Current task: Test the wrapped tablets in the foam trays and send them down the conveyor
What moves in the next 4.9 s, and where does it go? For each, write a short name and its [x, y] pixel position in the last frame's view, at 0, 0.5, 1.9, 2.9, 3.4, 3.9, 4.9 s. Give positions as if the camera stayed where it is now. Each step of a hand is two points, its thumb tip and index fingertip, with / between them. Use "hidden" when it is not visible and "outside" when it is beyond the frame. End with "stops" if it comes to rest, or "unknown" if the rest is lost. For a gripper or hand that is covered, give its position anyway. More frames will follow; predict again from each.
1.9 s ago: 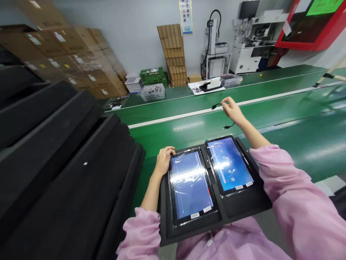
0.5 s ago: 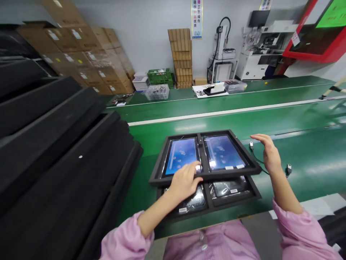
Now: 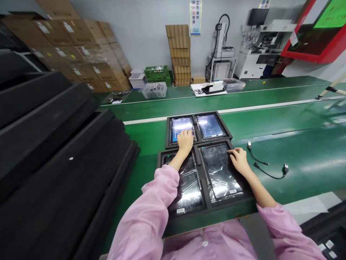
black foam tray with two wrapped tablets: [197, 129] [231, 118] stops
plastic-wrapped tablet: [187, 184] [181, 184] [175, 179] [176, 176] stops
short black USB adapter cable: [272, 176] [272, 176] [273, 170] [220, 140] [207, 139] [208, 138] hidden
short black USB adapter cable: [255, 158] [255, 158] [255, 158] [255, 158] [255, 158] [255, 158] [211, 134]
left hand: [194, 136]/[192, 132] [189, 154]/[189, 153] [177, 146]/[173, 153] [213, 199]/[221, 190] [216, 198]/[223, 194] [218, 202]/[222, 195] [167, 204]/[161, 177]
right hand: [232, 154]/[228, 151] [234, 159]/[227, 150] [254, 165]/[256, 163] [199, 143]/[202, 145] [200, 145]/[203, 145] [200, 145]/[203, 145] [199, 141]/[205, 144]

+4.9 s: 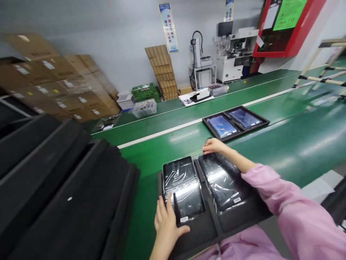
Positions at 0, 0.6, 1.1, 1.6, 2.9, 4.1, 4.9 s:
plastic-wrapped tablet: [183, 189] [183, 191] [185, 169] [182, 189] [182, 194] stops
short black USB adapter cable: [208, 140] [174, 148] [174, 151] [173, 154] stops
left hand: [178, 223]/[167, 195] [178, 215]/[162, 200] unknown
right hand: [198, 149]/[205, 150] [165, 160]/[174, 160] [170, 165]/[173, 159] [218, 146]/[218, 143] [233, 167]/[229, 160] [239, 177]/[232, 169] [242, 185]/[234, 187]

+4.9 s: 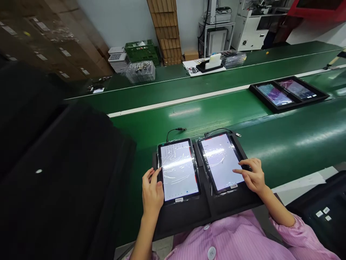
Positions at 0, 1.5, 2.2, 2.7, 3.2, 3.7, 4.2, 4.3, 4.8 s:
left hand: [158, 181]/[160, 169] [158, 181]/[159, 170] [159, 183]/[163, 171] [160, 181]/[163, 169] [161, 182]/[158, 168] [166, 181]/[162, 166] [170, 182]/[160, 165] stops
right hand: [243, 171]/[232, 171] [241, 182]/[233, 185] [246, 181]/[236, 183] [247, 179]/[236, 180] [231, 182]/[225, 178] [238, 181]/[230, 176] [243, 181]/[234, 170] [244, 181]/[235, 170] [245, 183]/[233, 173]

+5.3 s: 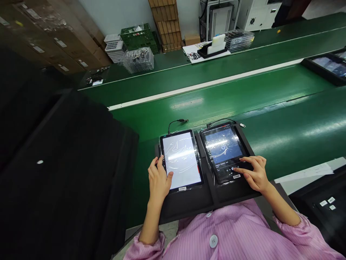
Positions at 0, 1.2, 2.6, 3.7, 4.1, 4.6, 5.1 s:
left hand: [172, 173]/[161, 156] [170, 172]/[161, 156] [165, 176]/[166, 158] [169, 174]/[166, 157] [168, 174]/[165, 157] [169, 174]/[165, 157] [181, 169]/[178, 156]
right hand: [245, 173]/[234, 170] [239, 151]/[234, 141] [235, 153]/[228, 148] [240, 156]/[232, 159] [246, 154]/[237, 156] stops

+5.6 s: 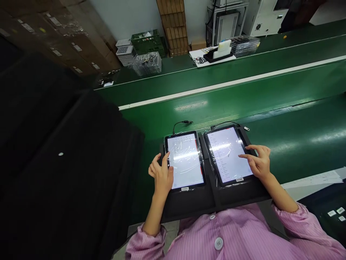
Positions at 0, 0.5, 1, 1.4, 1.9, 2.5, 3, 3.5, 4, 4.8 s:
left hand: [171, 167]/[168, 153] [172, 168]/[167, 153] [172, 168]/[166, 152] [173, 169]/[166, 152] [173, 168]/[165, 152] [173, 167]/[165, 152] [173, 167]/[165, 152] [173, 167]/[164, 152] [157, 143]/[162, 135] [167, 139]/[171, 134]
right hand: [249, 156]/[238, 156] [248, 158]/[236, 156] [241, 150]/[240, 138] [243, 162]/[233, 158] [245, 166]/[234, 168] [254, 161]/[240, 163] [256, 161]/[242, 162] [256, 160]/[242, 162] [249, 159]/[237, 161] [169, 129]/[175, 131]

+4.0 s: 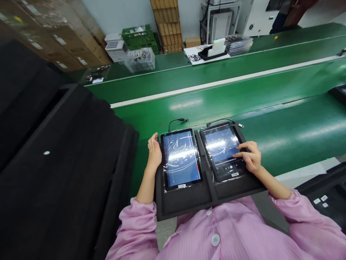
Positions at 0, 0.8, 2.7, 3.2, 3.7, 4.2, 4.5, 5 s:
black foam tray: [207, 170] [207, 170] [207, 170] [207, 170] [207, 170] [206, 171] [205, 169] [196, 144]
plastic-wrapped tablet: [181, 159] [182, 160] [183, 159] [183, 159] [183, 159] [181, 161] [181, 165] [173, 143]
plastic-wrapped tablet: [224, 151] [224, 151] [226, 154] [224, 153] [229, 159] [230, 163] [228, 161] [218, 141]
short black USB adapter cable: [224, 118] [224, 118] [276, 103] [274, 131] [278, 139] stops
short black USB adapter cable: [174, 121] [177, 121] [273, 110] [267, 128] [271, 134] stops
left hand: [152, 141]/[157, 134] [162, 138]/[166, 133] [216, 130]/[210, 126] [219, 129]/[213, 127] [228, 128]/[219, 132] [177, 128]/[176, 132] [168, 138]/[173, 141] [153, 151]/[151, 142]
right hand: [244, 154]/[232, 157] [165, 127]/[171, 129] [275, 84]/[274, 99] [262, 119]/[263, 117] [247, 178]/[249, 166] [226, 199]/[225, 186] [226, 192]/[225, 183] [200, 167]/[201, 160]

